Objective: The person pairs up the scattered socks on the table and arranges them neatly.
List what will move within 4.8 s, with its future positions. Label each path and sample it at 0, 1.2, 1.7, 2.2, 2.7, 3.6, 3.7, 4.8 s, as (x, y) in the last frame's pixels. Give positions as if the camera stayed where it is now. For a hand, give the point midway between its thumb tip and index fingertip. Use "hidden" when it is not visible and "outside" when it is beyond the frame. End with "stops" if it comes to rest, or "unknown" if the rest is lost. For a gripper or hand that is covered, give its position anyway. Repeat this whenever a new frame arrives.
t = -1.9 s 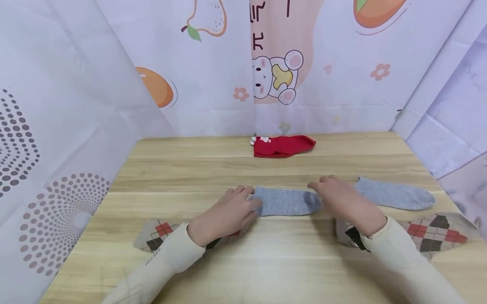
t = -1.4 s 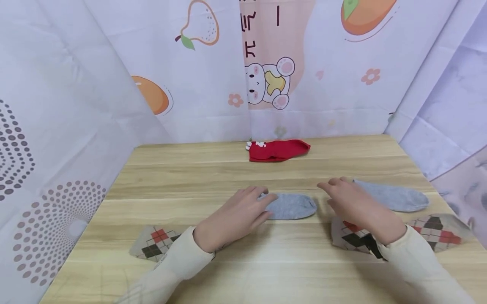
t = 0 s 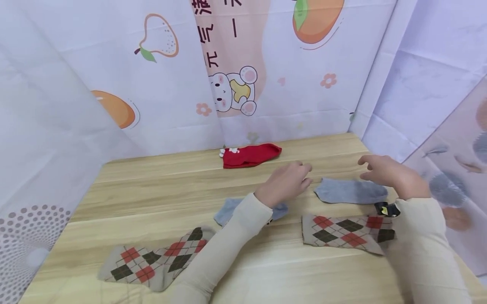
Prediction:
grey-blue ankle sock: (351, 191) (349, 194) (343, 192) (344, 183) (339, 175) (322, 173) (317, 173) (287, 178)
left hand: (309, 179) (327, 185) (319, 190) (320, 178) (310, 170) (289, 172) (284, 173) (251, 186)
right hand: (363, 172) (373, 187) unknown

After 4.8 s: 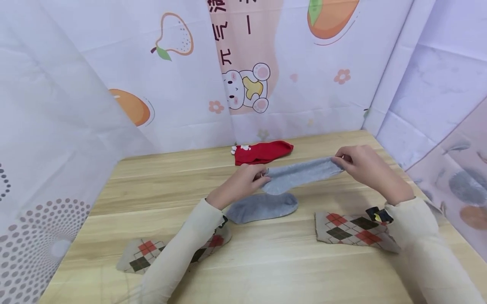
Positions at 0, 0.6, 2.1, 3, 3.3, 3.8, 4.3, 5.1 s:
grey-blue ankle sock: (301, 175) (280, 183) (262, 204) (259, 204) (259, 204) (260, 197) (262, 185) (263, 170)
left hand: (265, 182) (244, 192) (232, 204) (246, 235) (246, 235) (250, 225) (254, 206) (255, 189)
right hand: (334, 162) (315, 172) (293, 197) (276, 220) (275, 221) (277, 214) (277, 198) (276, 183)

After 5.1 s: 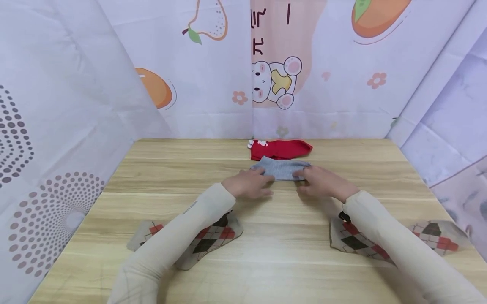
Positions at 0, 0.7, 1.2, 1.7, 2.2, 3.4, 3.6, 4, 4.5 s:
beige argyle sock: (196, 243) (196, 243) (196, 243) (196, 243) (196, 243) (186, 247) (187, 245) (192, 239) (199, 233)
left hand: (273, 188) (261, 191) (241, 199) (215, 204) (171, 207) (145, 234) (145, 236) (143, 229) (154, 223)
right hand: (295, 184) (306, 191) (288, 199) (256, 212) (235, 223) (237, 238) (240, 237) (241, 232) (248, 227)

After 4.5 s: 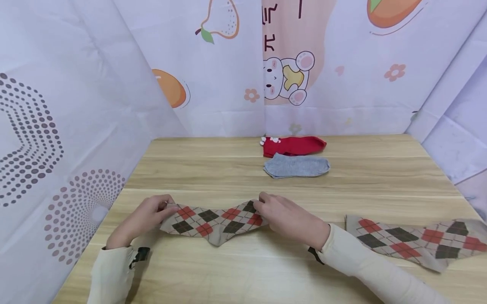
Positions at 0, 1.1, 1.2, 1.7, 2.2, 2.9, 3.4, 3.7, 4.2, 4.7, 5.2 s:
beige argyle sock: (215, 222) (240, 211) (243, 209) (261, 207) (274, 199) (299, 189) (304, 187) (304, 190) (306, 191) (312, 193) (312, 193)
left hand: (173, 214) (191, 204) (194, 203) (211, 198) (222, 193) (249, 182) (259, 181) (260, 184) (262, 176) (274, 190) (298, 193)
right hand: (263, 216) (290, 203) (293, 203) (310, 201) (323, 191) (348, 184) (353, 181) (349, 184) (346, 183) (337, 181) (355, 183)

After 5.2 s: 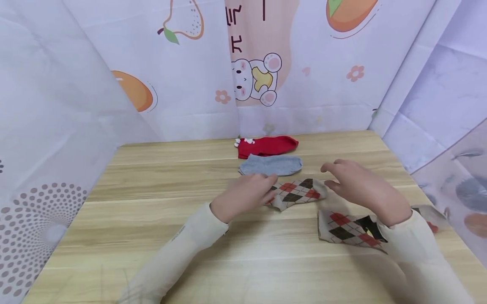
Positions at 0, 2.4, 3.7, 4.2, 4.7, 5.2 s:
beige argyle sock: (361, 232) (382, 229) (364, 203) (341, 198) (320, 194) (290, 190)
left hand: (271, 193) (325, 222) (305, 188) (281, 182) (259, 183) (234, 182)

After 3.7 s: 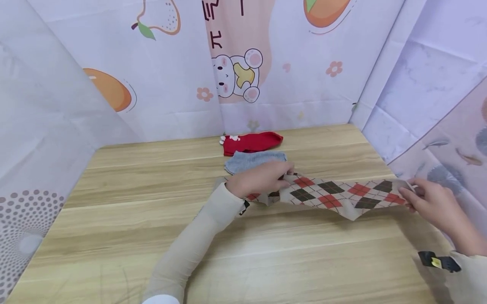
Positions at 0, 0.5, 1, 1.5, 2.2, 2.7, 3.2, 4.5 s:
beige argyle sock: (345, 196) (323, 192) (302, 189) (273, 187) (256, 189) (256, 191) (259, 191) (259, 186)
left hand: (288, 184) (265, 179) (243, 181) (218, 182) (207, 180) (211, 183) (212, 186) (237, 213)
right hand: (405, 192) (386, 187) (365, 184) (334, 181) (312, 184) (310, 187) (311, 173) (286, 194)

